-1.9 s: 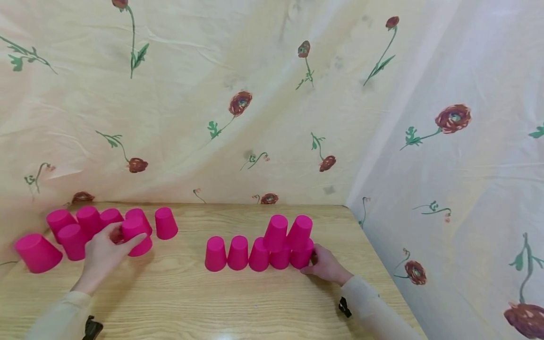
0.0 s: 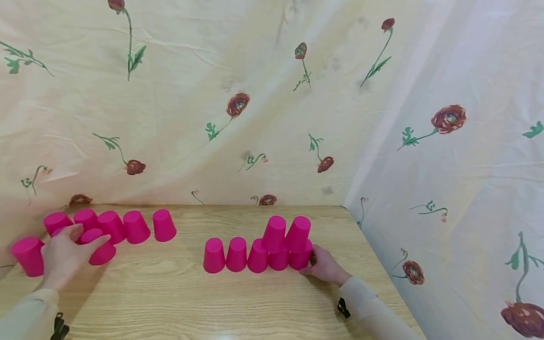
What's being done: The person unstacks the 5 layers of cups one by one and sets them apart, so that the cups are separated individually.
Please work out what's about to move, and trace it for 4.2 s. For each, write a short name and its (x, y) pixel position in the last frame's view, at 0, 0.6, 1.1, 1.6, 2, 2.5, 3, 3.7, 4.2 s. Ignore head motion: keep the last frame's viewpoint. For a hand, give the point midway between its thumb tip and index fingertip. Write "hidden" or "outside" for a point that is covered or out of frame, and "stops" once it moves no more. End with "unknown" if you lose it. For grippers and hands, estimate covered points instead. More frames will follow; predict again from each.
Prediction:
pink plastic cup: (275, 233) (275, 233) (275, 233) (275, 233) (275, 233) (275, 233) (274, 231) (250, 220) (226, 217)
left hand: (102, 230) (167, 216) (217, 221) (252, 226) (271, 226) (277, 224) (286, 227) (262, 216) (236, 213)

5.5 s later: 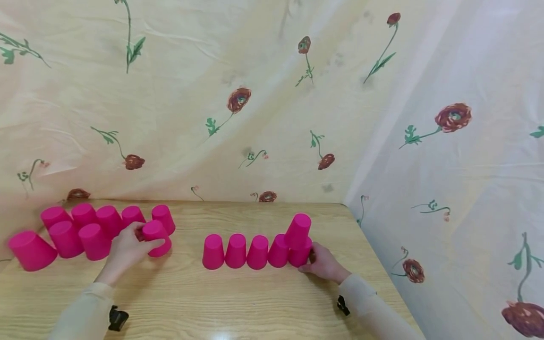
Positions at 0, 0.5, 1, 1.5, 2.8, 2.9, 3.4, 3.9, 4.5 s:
pink plastic cup: (156, 238) (138, 242) (133, 241) (130, 241) (126, 243) stops
left hand: (163, 234) (143, 238) (139, 236) (135, 237) (151, 214) (161, 210) (223, 213) (277, 218) (310, 225)

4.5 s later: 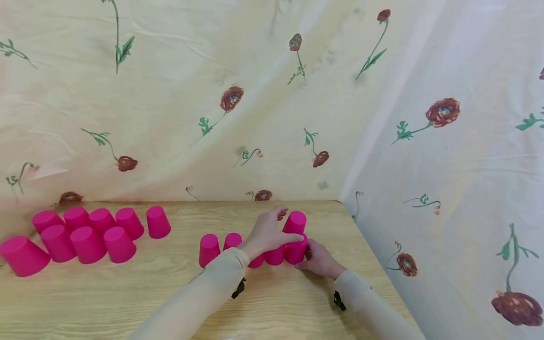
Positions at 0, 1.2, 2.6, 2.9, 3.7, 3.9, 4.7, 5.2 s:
pink plastic cup: (294, 228) (274, 219) (186, 208) (171, 213) (151, 237) (150, 239) (147, 244) (146, 244)
left hand: (305, 222) (290, 211) (198, 197) (183, 201) (162, 225) (159, 229) stops

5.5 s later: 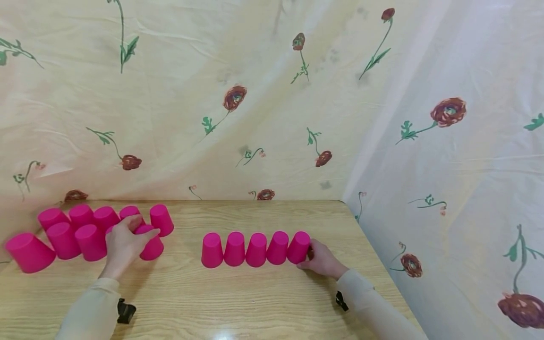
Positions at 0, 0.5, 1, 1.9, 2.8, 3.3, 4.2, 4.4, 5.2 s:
pink plastic cup: (212, 250) (212, 250) (212, 250) (212, 251) (200, 251) (176, 257) (104, 278) (89, 284) (42, 284)
left hand: (158, 223) (167, 213) (205, 224) (226, 243) (213, 242) (188, 246) (114, 264) (98, 269) (50, 267)

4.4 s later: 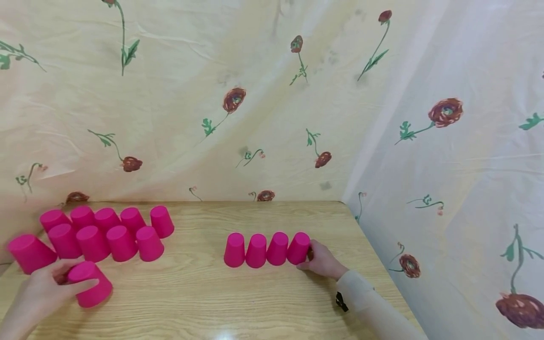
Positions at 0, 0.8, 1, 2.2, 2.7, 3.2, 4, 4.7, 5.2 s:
pink plastic cup: (90, 284) (44, 285) (42, 284) (36, 279) stops
pink plastic cup: (235, 249) (235, 249) (235, 249) (235, 249) (235, 249) (234, 249) (233, 249) (195, 260) (151, 268)
left hand: (99, 269) (52, 268) (51, 266) (149, 239) (218, 252) (244, 245) (245, 243) (208, 253) (161, 259)

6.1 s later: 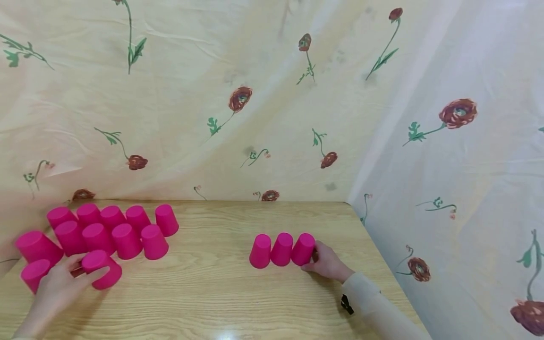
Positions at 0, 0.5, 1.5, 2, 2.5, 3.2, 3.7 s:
pink plastic cup: (102, 269) (93, 266) stops
left hand: (108, 260) (97, 257) (169, 228) (225, 233) (257, 239) (271, 242) (271, 244)

